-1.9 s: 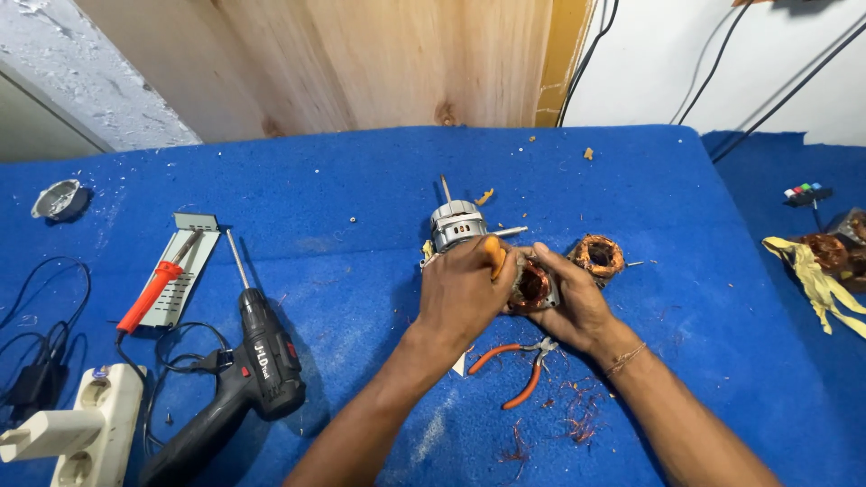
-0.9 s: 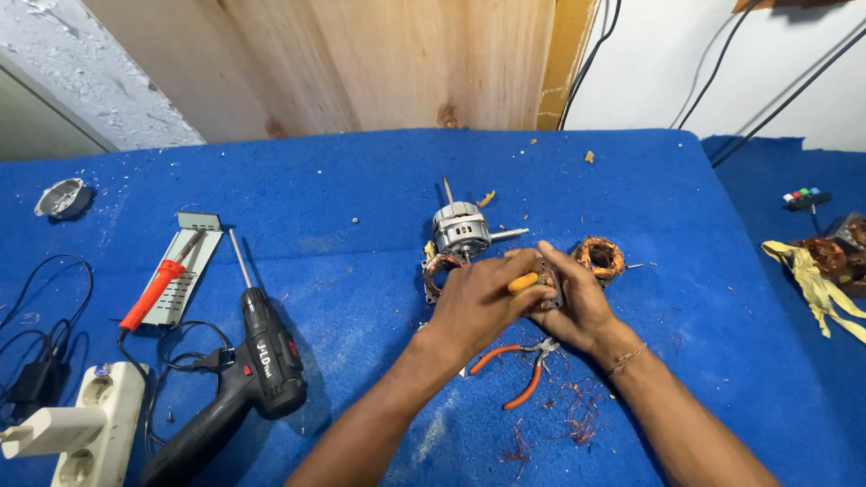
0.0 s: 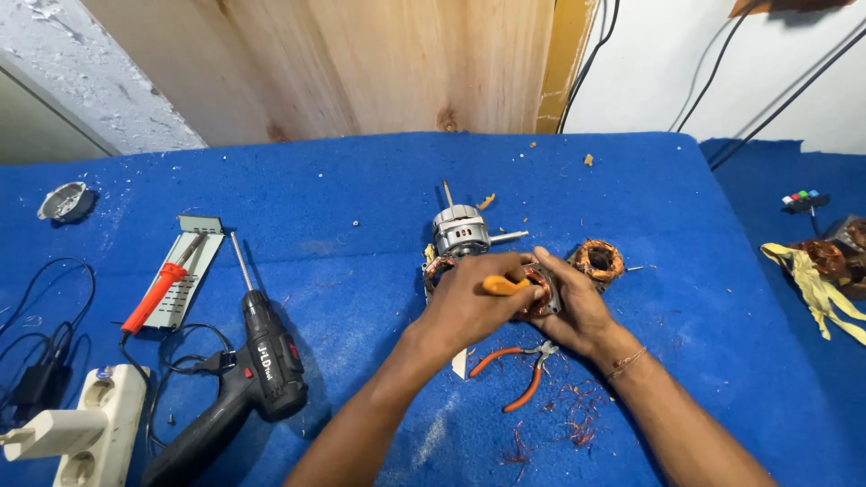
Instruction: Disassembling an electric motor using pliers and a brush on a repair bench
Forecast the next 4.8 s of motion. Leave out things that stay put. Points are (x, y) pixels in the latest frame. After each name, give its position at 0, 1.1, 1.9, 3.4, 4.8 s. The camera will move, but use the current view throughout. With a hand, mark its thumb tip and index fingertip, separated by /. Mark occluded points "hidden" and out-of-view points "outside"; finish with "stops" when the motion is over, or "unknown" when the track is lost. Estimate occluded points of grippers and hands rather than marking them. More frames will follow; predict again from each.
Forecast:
orange-handled paint brush: (510, 285) (523, 297) (525, 297) (512, 293) (522, 292)

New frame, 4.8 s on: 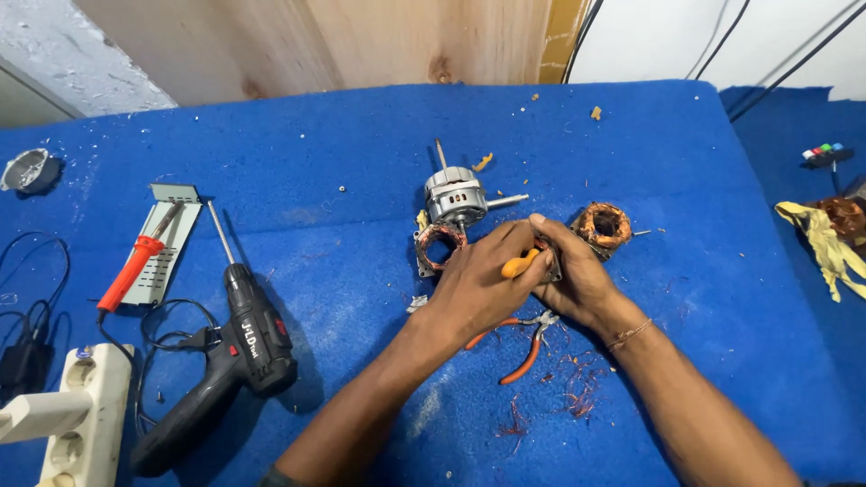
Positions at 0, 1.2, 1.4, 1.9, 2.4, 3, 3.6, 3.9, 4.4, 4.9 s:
orange-handled paint brush: (522, 262) (507, 258) (498, 251) (493, 247) (502, 255) (484, 237) (466, 226) (474, 234) (475, 235) (459, 228)
copper-wound motor stator: (548, 264) (542, 265) (541, 266) (539, 265) (542, 266) (536, 266) (533, 260) (531, 259) (531, 266) (528, 278)
left hand: (550, 254)/(529, 256) (533, 252)/(510, 266) (533, 253)/(517, 267) (527, 246)/(515, 260) (532, 253)/(510, 269) (515, 244)/(515, 258) (498, 218)/(492, 235) (501, 228)/(480, 242) (501, 225)/(484, 241) (488, 220)/(474, 235)
right hand: (539, 221)/(513, 234) (531, 219)/(506, 228) (527, 217)/(501, 228) (530, 218)/(503, 228) (530, 219)/(504, 228) (522, 221)/(496, 230) (531, 212)/(499, 231) (540, 213)/(505, 229) (531, 218)/(496, 230) (531, 242)/(493, 236)

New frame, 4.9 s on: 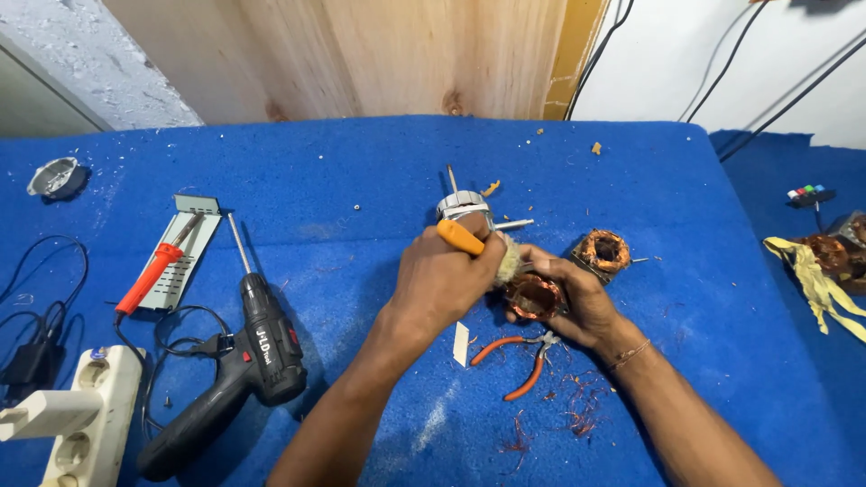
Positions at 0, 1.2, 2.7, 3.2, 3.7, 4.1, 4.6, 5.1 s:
orange-handled paint brush: (472, 245) (446, 226) (465, 292) (428, 283) (481, 318) (500, 331) (480, 326) (465, 317)
copper-wound motor stator: (533, 296) (557, 288) (527, 295) (522, 270) (527, 276) (530, 270) (530, 267) (522, 274)
left hand: (499, 238)/(485, 252) (470, 213)/(466, 231) (491, 278)/(500, 288) (460, 262)/(465, 256) (520, 305)/(518, 290) (529, 330)/(527, 318) (520, 303)/(519, 294) (503, 292)/(500, 282)
right hand: (537, 262)/(501, 256) (569, 259)/(522, 250) (510, 325)/(492, 263) (540, 247)/(505, 251) (533, 248)/(502, 255) (533, 240)/(508, 248) (535, 243)/(504, 248) (529, 254)/(503, 256)

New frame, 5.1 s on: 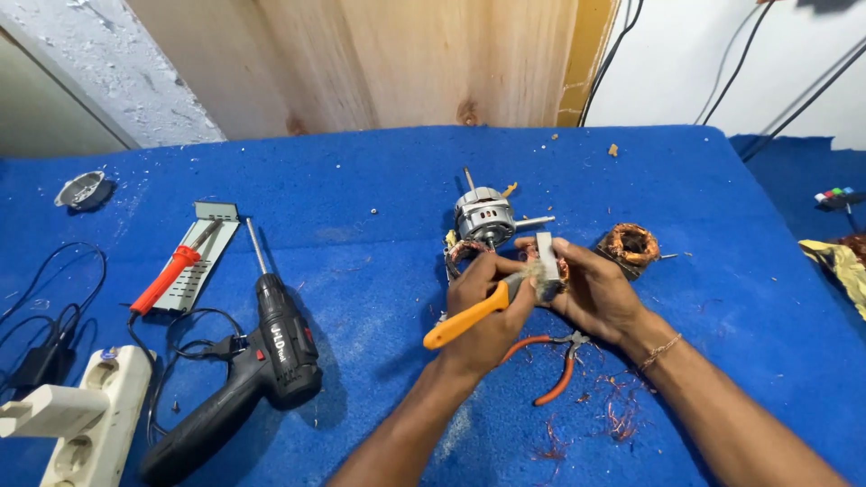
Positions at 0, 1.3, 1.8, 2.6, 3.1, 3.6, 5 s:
orange-handled paint brush: (487, 306) (493, 305) (488, 304) (488, 304) (489, 297) (513, 304) (535, 309)
copper-wound motor stator: (545, 265) (547, 266) (551, 265) (550, 262) (548, 266) (543, 248) (542, 247)
left hand: (527, 278)/(523, 267) (514, 281)/(512, 274) (520, 277)/(514, 269) (519, 279)/(513, 271) (514, 283)/(509, 274) (522, 288)/(523, 269) (505, 285)/(523, 271)
right hand: (552, 241)/(524, 249) (545, 250)/(542, 241) (549, 242)/(537, 236) (552, 237)/(527, 228) (548, 241)/(528, 227) (571, 225)/(548, 225) (576, 222)/(550, 226)

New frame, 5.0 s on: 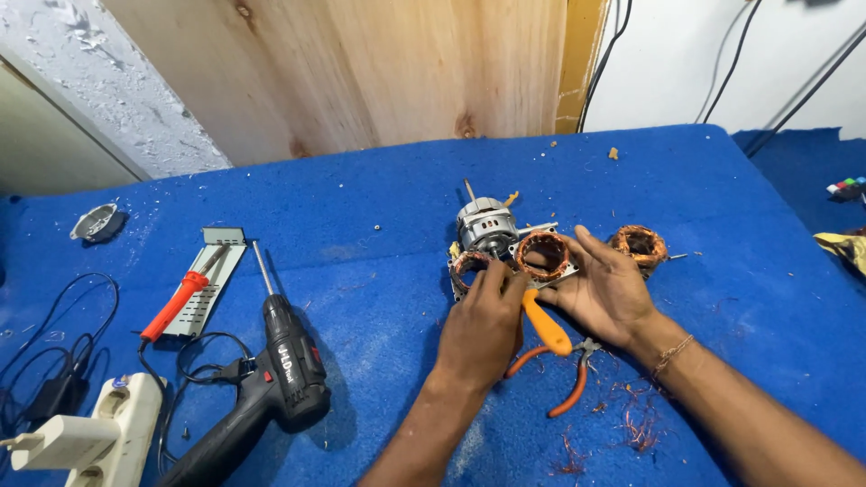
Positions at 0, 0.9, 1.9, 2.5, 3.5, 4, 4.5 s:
orange-handled paint brush: (540, 319) (519, 311) (499, 311) (475, 300) (498, 294) (489, 287) (458, 275)
copper-wound motor stator: (543, 256) (535, 253) (543, 272) (537, 289) (552, 302) (542, 303) (531, 303)
left hand: (507, 296)/(525, 281) (516, 296)/(528, 277) (533, 289)/(527, 285) (511, 278)/(511, 269) (548, 307)/(550, 292) (530, 294)/(530, 281) (488, 269)/(492, 258)
right hand: (574, 228)/(550, 234) (568, 245)/(539, 227) (565, 290)/(528, 255) (539, 326)/(516, 262) (525, 338)/(508, 280) (525, 344)/(508, 286) (531, 333)/(506, 286)

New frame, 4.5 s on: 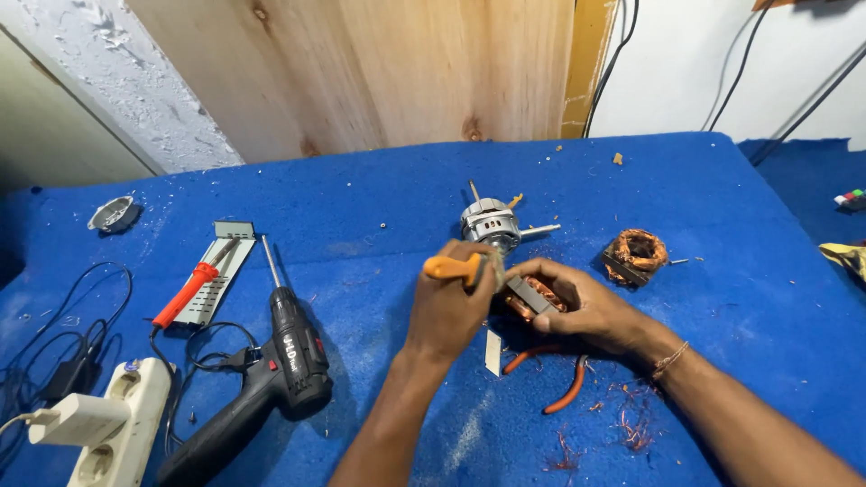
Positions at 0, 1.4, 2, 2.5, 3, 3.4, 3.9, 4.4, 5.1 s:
orange-handled paint brush: (463, 269) (477, 296) (469, 282) (470, 281) (459, 286) (483, 299) (475, 300) (479, 284) (477, 274)
copper-wound motor stator: (533, 299) (544, 298) (538, 309) (536, 309) (556, 293) (560, 275) (564, 277) (551, 291) (549, 299)
left hand: (492, 264)/(496, 254) (514, 290)/(519, 283) (510, 293)/(504, 286) (500, 298)/(498, 288) (493, 266)/(495, 259) (516, 284)/(518, 276) (510, 275)/(516, 263) (516, 282)/(511, 275) (518, 278)/(510, 272)
right hand: (532, 327)/(509, 282) (540, 318)/(508, 268) (548, 322)/(502, 267) (557, 327)/(506, 264) (588, 282)/(522, 253) (574, 261)/(534, 244) (571, 256)/(540, 250) (547, 277)/(524, 267) (541, 284)/(521, 278)

